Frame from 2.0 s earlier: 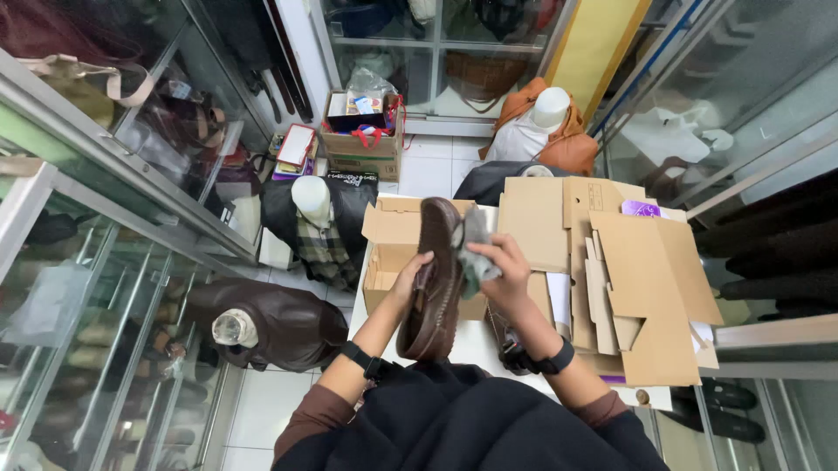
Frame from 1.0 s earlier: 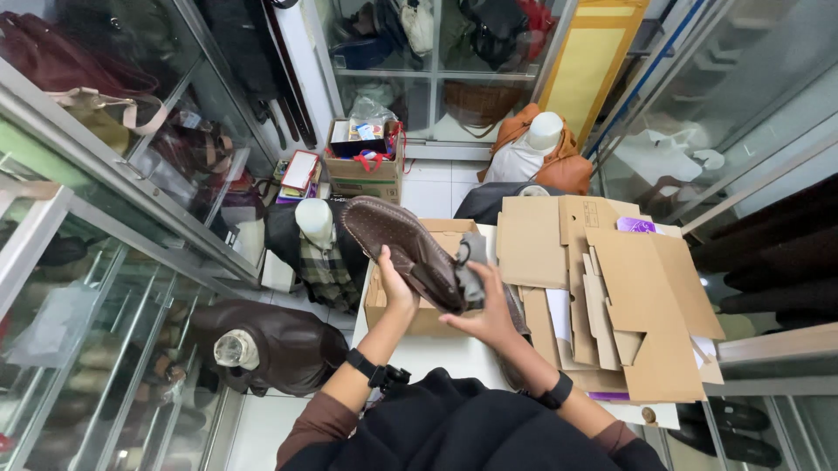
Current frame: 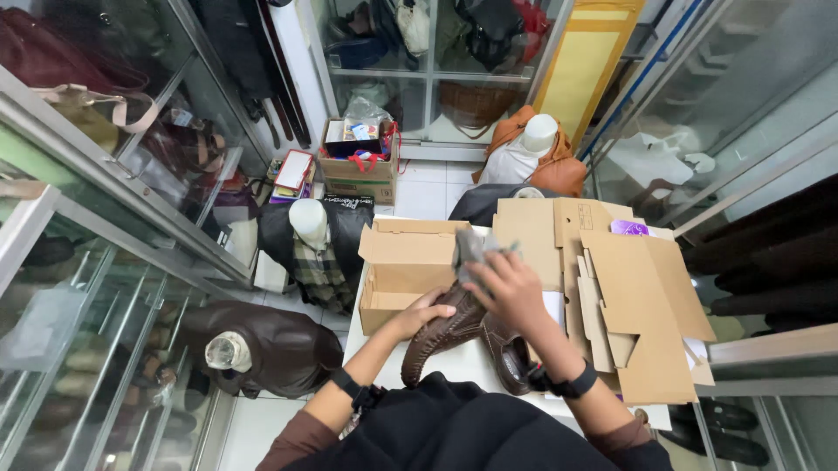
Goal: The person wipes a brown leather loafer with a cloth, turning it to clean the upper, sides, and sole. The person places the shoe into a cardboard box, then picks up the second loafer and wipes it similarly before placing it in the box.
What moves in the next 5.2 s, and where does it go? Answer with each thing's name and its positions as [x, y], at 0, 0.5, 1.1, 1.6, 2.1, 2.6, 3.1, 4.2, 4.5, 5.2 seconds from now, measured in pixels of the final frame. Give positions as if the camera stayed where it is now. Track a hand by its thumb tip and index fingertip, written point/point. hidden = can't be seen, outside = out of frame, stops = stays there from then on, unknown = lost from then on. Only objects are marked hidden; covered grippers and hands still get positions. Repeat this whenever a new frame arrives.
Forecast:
brown leather loafer: [448, 324] [446, 296] [438, 294] [438, 296] [457, 301] [462, 293] [460, 301] [410, 234] [446, 260] [425, 262]
green and grey cloth: [479, 254] [449, 283] [482, 260] [520, 253] [474, 226] [484, 223] [485, 250] [448, 287] [468, 267] [525, 246]
left hand: [449, 308]/[458, 297] [444, 305]/[439, 275] [430, 291]/[426, 271] [436, 295]/[428, 271] [464, 304]/[447, 266] [470, 307]/[446, 260] [456, 326]/[452, 278] [399, 244]/[395, 231] [443, 262]/[425, 237] [403, 259]/[417, 247]
right hand: [468, 285]/[471, 264] [450, 308]/[448, 296] [492, 256]/[494, 241] [538, 228]/[535, 226] [485, 246]/[484, 216] [492, 239]/[497, 212] [476, 294]/[479, 242] [443, 311]/[437, 272] [464, 271]/[473, 233] [557, 235]/[547, 246]

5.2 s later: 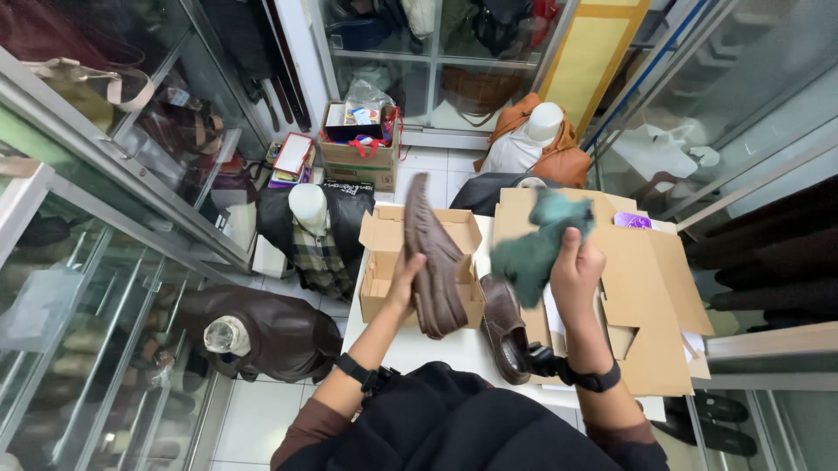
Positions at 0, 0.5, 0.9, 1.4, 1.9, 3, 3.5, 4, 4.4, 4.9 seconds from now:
brown leather loafer: [432, 256] [437, 257] [468, 273] [429, 253] [456, 268] [431, 267] [433, 267] [455, 285] [444, 278] [448, 293]
green and grey cloth: [537, 243] [449, 267] [466, 239] [460, 294] [466, 231] [437, 254] [466, 278] [505, 237] [473, 261] [473, 234]
left hand: [411, 253]/[424, 240] [446, 269]/[406, 231] [475, 288]/[437, 235] [422, 260]/[398, 228] [464, 278]/[437, 241] [431, 274]/[409, 239] [416, 265]/[440, 257] [433, 272]/[465, 272] [426, 265]/[451, 266] [441, 280]/[463, 277]
right hand: [570, 233]/[559, 244] [454, 303]/[450, 259] [481, 227]/[485, 187] [467, 294]/[450, 264] [477, 261]/[473, 228] [446, 282]/[440, 245] [459, 294]/[460, 277] [510, 246]/[500, 227] [458, 305]/[455, 262] [472, 250]/[483, 210]

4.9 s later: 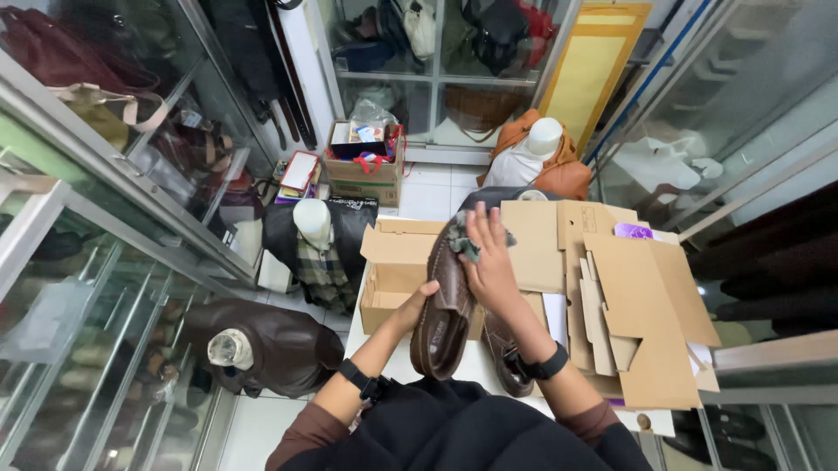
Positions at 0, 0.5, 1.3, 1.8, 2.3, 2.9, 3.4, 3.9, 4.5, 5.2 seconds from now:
brown leather loafer: [445, 296] [447, 285] [438, 269] [440, 266] [426, 248] [393, 227] [418, 232] [414, 233] [425, 287] [450, 294]
green and grey cloth: [466, 235] [473, 258] [460, 243] [469, 256] [474, 261] [497, 294] [469, 275] [464, 295] [495, 260] [474, 268]
left hand: [437, 282]/[460, 280] [438, 281]/[453, 267] [431, 267]/[438, 252] [422, 258]/[450, 254] [397, 246]/[434, 235] [355, 231]/[384, 209] [385, 228]/[412, 216] [373, 234]/[406, 216] [389, 272]/[421, 270] [433, 297]/[435, 257]
right hand: [466, 252]/[475, 212] [472, 262]/[474, 224] [466, 269]/[462, 240] [468, 266]/[463, 233] [472, 271]/[461, 246] [505, 260]/[495, 268] [463, 308]/[447, 284] [471, 316]/[448, 289] [521, 261]/[505, 265] [474, 299]/[471, 271]

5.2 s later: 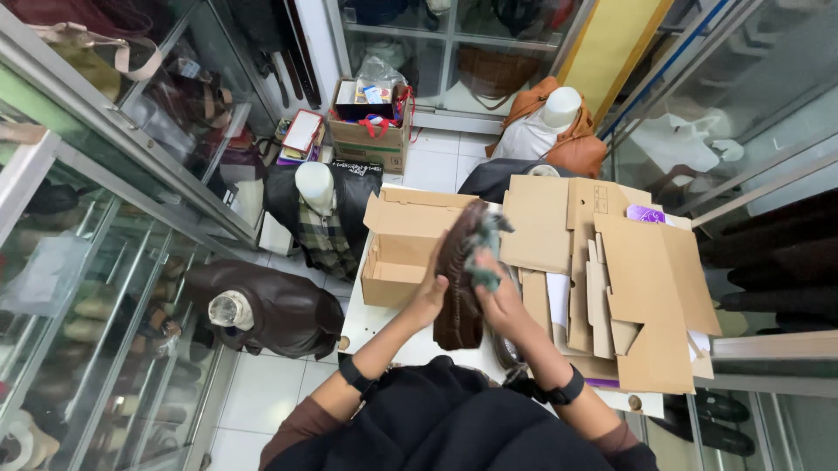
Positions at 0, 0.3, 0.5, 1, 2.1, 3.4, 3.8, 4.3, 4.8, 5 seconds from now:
brown leather loafer: [460, 275] [456, 271] [464, 276] [464, 286] [458, 293] [433, 296] [455, 312] [460, 310] [452, 291] [460, 295]
green and grey cloth: [486, 249] [474, 269] [480, 263] [485, 238] [482, 237] [495, 289] [438, 261] [463, 259] [464, 303] [480, 258]
left hand: [442, 277]/[445, 235] [452, 277]/[434, 237] [470, 291]/[439, 240] [473, 298]/[453, 244] [457, 319]/[448, 259] [427, 287]/[430, 283] [428, 281]/[450, 281] [441, 275]/[462, 274] [424, 267]/[448, 264] [436, 268]/[454, 258]
right hand: [483, 281]/[482, 251] [474, 305]/[466, 270] [482, 282]/[484, 247] [483, 279]/[486, 240] [493, 227]/[476, 231] [499, 281]/[496, 276] [430, 294]/[431, 261] [478, 281]/[468, 244] [500, 312]/[470, 280] [494, 271]/[492, 234]

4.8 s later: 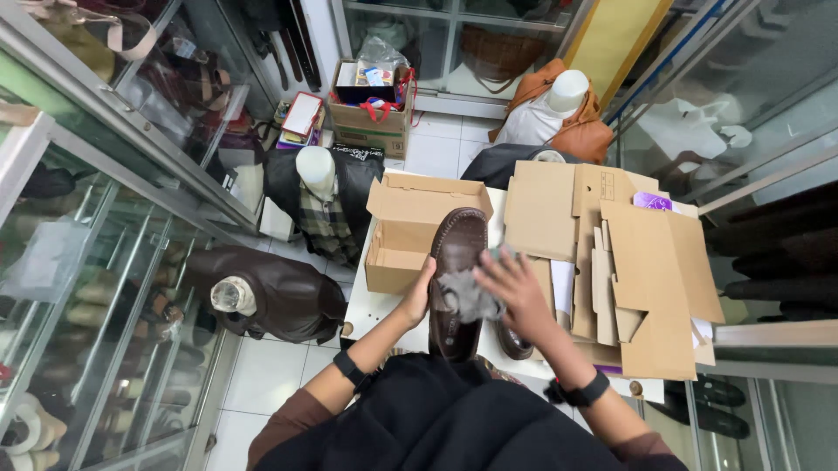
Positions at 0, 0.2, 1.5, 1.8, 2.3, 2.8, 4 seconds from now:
brown leather loafer: [456, 281] [464, 286] [463, 248] [419, 215] [439, 216] [427, 217] [445, 223]
green and grey cloth: [469, 293] [487, 249] [482, 233] [465, 276] [513, 268] [521, 256] [495, 298]
left hand: [428, 257]/[452, 254] [441, 258]/[459, 248] [436, 221]/[466, 215] [386, 206]/[427, 194] [411, 218]/[441, 205] [421, 217]/[383, 209] [441, 230]/[428, 199]
right hand: [505, 303]/[475, 270] [500, 261]/[499, 224] [509, 251]/[500, 219] [455, 320]/[471, 267] [493, 265]/[509, 238] [521, 236]/[522, 227] [488, 288]/[492, 245]

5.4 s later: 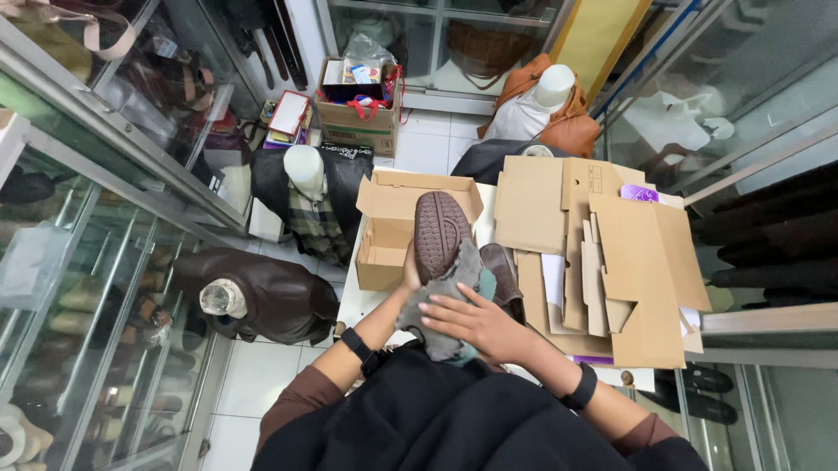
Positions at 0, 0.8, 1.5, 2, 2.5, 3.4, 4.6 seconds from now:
brown leather loafer: [443, 255] [418, 225] [407, 217] [434, 239] [442, 261] [442, 248] [407, 229]
green and grey cloth: [445, 304] [483, 276] [479, 277] [436, 241] [458, 216] [451, 224] [455, 269]
left hand: [415, 233]/[445, 226] [372, 207]/[404, 188] [390, 215]/[414, 211] [425, 235]/[430, 218] [434, 240]/[436, 207] [412, 230]/[448, 229] [373, 213]/[429, 204]
right hand: [465, 342]/[425, 317] [472, 279]/[471, 247] [496, 242]/[486, 235] [434, 284]/[433, 236] [452, 252]/[473, 203] [452, 266]/[459, 212] [463, 302]/[455, 252]

